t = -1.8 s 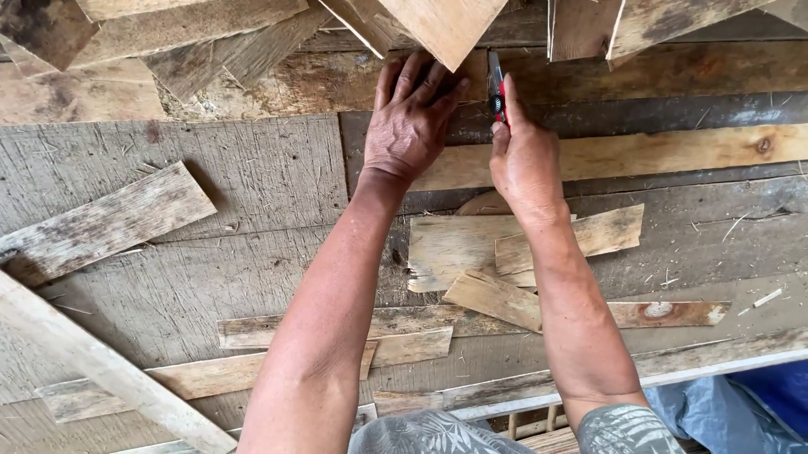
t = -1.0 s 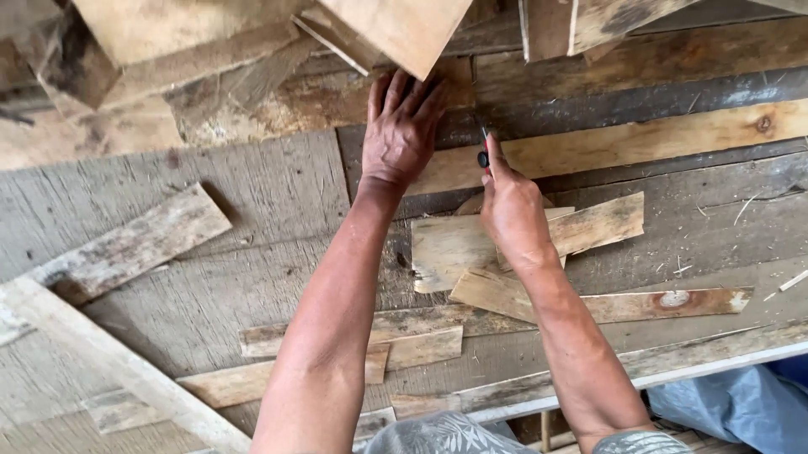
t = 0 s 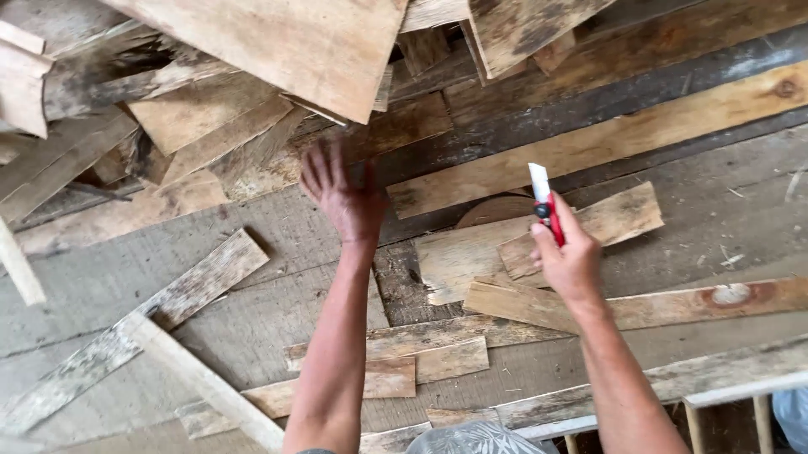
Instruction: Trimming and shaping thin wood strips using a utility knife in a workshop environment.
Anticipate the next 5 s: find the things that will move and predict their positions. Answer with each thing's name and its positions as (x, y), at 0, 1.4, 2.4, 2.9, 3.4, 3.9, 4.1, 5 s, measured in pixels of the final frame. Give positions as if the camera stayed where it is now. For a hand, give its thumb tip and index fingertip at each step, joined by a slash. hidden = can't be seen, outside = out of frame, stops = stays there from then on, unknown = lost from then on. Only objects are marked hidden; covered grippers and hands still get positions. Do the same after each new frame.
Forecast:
red utility knife: (545, 211) hidden (479, 127) (487, 150) (495, 134) (482, 133) (485, 127) (489, 159)
left hand: (376, 158)/(340, 134) (497, 98)/(476, 112) (547, 126)/(577, 86) (533, 143)/(577, 90) (497, 132)/(575, 81) (545, 135)/(578, 85) (538, 133)/(575, 86) (528, 143)/(575, 86)
right hand: (537, 226)/(549, 192) (499, 164)/(501, 173) (490, 153)/(489, 110) (496, 173)/(500, 134) (498, 159)/(505, 120) (496, 157)/(488, 115) (498, 158)/(492, 112) (495, 181)/(498, 141)

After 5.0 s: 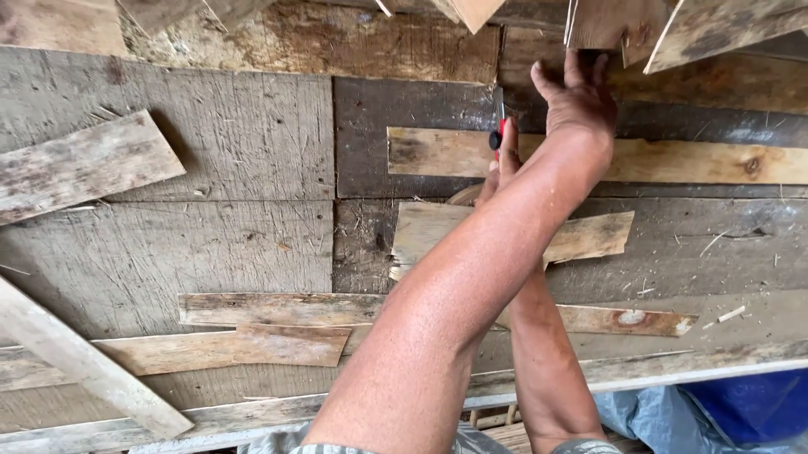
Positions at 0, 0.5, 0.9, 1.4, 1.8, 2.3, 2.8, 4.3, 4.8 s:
red utility knife: (499, 134) (510, 89) (504, 88) (500, 113) (516, 113) (537, 113) (537, 124) (513, 104) (503, 108)
mottled wood strip with a pale end: (318, 45) (318, 45) (318, 45) (318, 45) (318, 45) (316, 53) (273, 94) (251, 84) (251, 84)
long dark brown wood strip: (675, 82) (675, 82) (675, 82) (675, 82) (675, 82) (675, 82) (637, 112) (656, 87) (657, 91)
left hand: (544, 130)/(609, 83) (552, 117)/(610, 69) (567, 114)/(612, 72) (549, 123)/(607, 76) (588, 125)/(585, 110) (394, 58)/(404, 81) (348, 113)/(357, 126) (574, 133)/(605, 104) (542, 129)/(617, 79)
right hand: (494, 161)/(517, 116) (511, 131)/(529, 78) (511, 127)/(522, 70) (496, 140)/(515, 96) (523, 203)/(521, 192) (532, 133)/(541, 99) (535, 147)/(536, 119) (509, 153)/(517, 117) (501, 141)/(520, 103)

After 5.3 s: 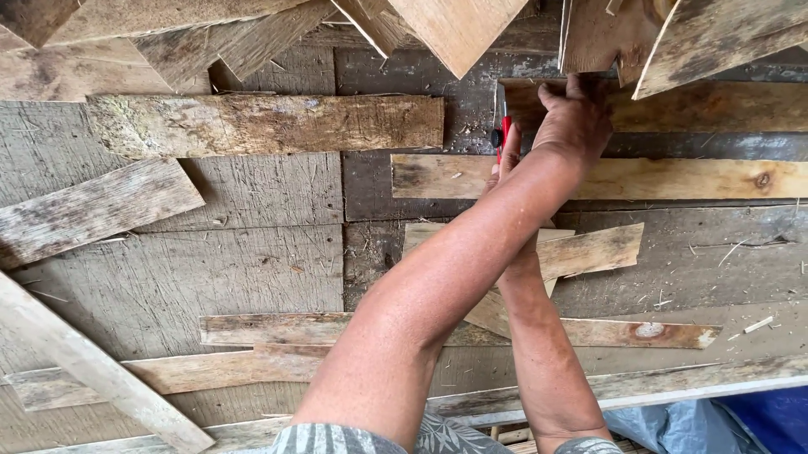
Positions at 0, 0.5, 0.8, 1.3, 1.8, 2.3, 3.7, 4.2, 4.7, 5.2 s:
red utility knife: (501, 131) (499, 147) (501, 157) (507, 132) hidden hidden (543, 217) (609, 207) (566, 199) (566, 203)
mottled wood strip with a pale end: (268, 125) (268, 125) (268, 125) (268, 125) (268, 125) (268, 125) (268, 125) (268, 125) (296, 119) (341, 92)
left hand: (562, 126)/(611, 97) (559, 125)/(610, 98) (566, 124)/(610, 101) (557, 116)/(611, 99) (564, 119)/(611, 101) (563, 121)/(612, 99) (570, 113)/(624, 84) (540, 154)/(556, 129) (378, 152)/(386, 106) (421, 126)/(438, 84)
right hand: (509, 177)/(526, 140) (522, 238)/(536, 208) (517, 240)/(531, 209) (519, 248)/(533, 217) unknown

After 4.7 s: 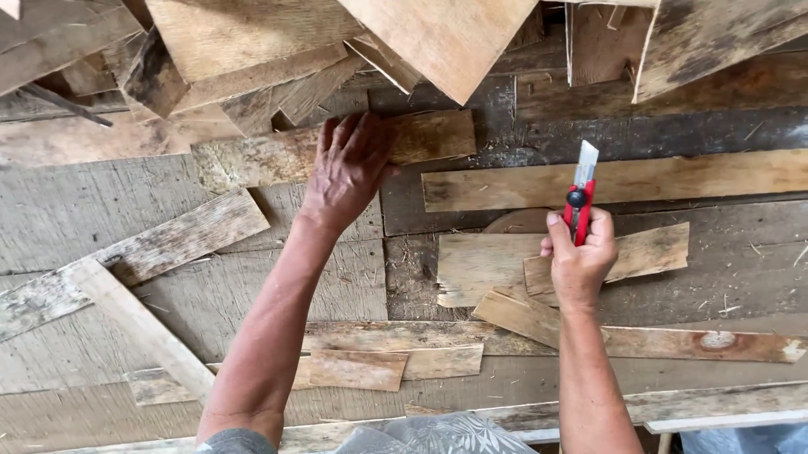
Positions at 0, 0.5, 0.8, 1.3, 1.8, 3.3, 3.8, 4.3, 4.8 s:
red utility knife: (579, 199) (579, 204) (578, 202) (499, 266) (508, 419) outside outside outside outside
mottled wood strip with a pale end: (331, 150) (366, 124) (389, 155) (421, 198) (422, 307) (442, 414) (381, 335) (390, 373) (408, 417)
left hand: (398, 171)/(400, 130) (435, 144)/(444, 107) (437, 170)/(438, 129) (409, 227)/(416, 223) (413, 406)/(410, 370) outside outside/(353, 403) outside/(363, 437) outside
right hand: (554, 215)/(568, 214) (555, 217)/(568, 216) (551, 219)/(567, 216) (457, 288)/(480, 269) (456, 440)/(486, 424) outside outside outside outside

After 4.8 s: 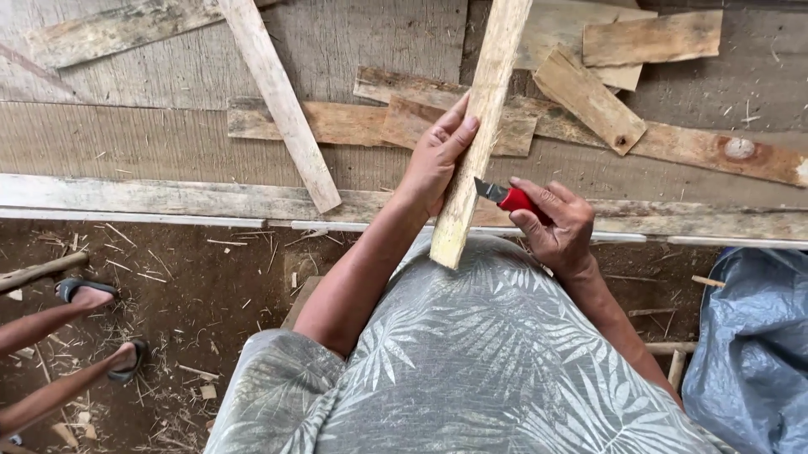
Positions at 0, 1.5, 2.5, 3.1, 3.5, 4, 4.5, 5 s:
red utility knife: (508, 197) (533, 132) (589, 201) (693, 293) (638, 293) (754, 331) (697, 296) (596, 268)
mottled wood strip with a pale end: (486, 107) (489, 122) (519, 199) (605, 275) (589, 276) (574, 275) (547, 201) (576, 135)
left hand: (476, 118)/(472, 86) (456, 153)/(465, 117) (486, 207)/(503, 180) (579, 283)/(596, 259) (578, 280)/(593, 258) (559, 275)/(574, 258) (519, 173)/(539, 207) (559, 197)/(559, 179)
right hand: (516, 215)/(516, 178) (529, 160)/(534, 129) (574, 224)/(585, 201) (672, 305)/(671, 289) (647, 301)/(648, 297) (726, 314)/(738, 310) (657, 282)/(665, 284) (580, 274)/(567, 260)

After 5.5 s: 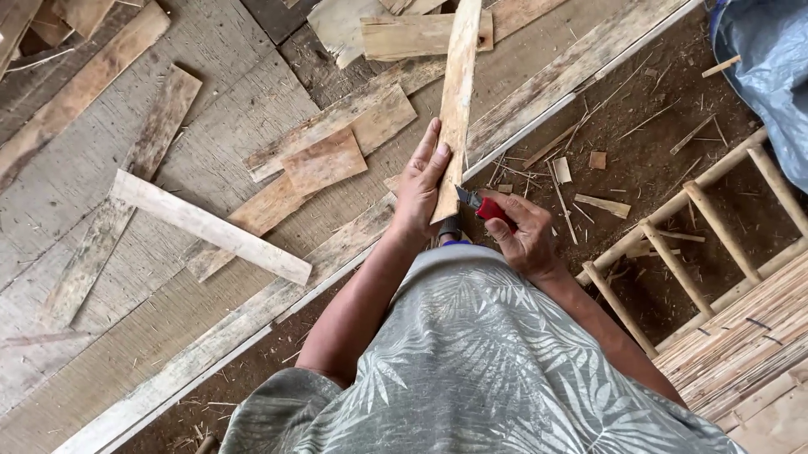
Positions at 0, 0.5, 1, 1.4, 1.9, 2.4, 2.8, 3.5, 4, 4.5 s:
red utility knife: (485, 207) (490, 196) (520, 179) (513, 155) (501, 180) (505, 202) (496, 187) (514, 155) (499, 141) (436, 110)
mottled wood strip with a pale end: (460, 91) (470, 88) (473, 85) (497, 79) (488, 86) (447, 74) (454, 73) (489, 81) (424, 91) (327, 113)
left hand: (445, 146)/(435, 117) (454, 150)/(444, 114) (459, 152)/(440, 107) (466, 148)/(462, 109) (460, 149)/(458, 111) (452, 135)/(424, 95) (456, 137)/(431, 98) (473, 156)/(458, 111) (430, 166)/(401, 125) (348, 187)/(337, 164)
right hand: (489, 219)/(485, 196) (490, 215)/(495, 183) (525, 191)/(509, 174) (520, 163)/(507, 145) (513, 185)/(498, 161) (515, 220)/(507, 182) (504, 205)/(501, 170) (519, 165)/(516, 138) (473, 157)/(470, 143) (417, 117)/(423, 122)

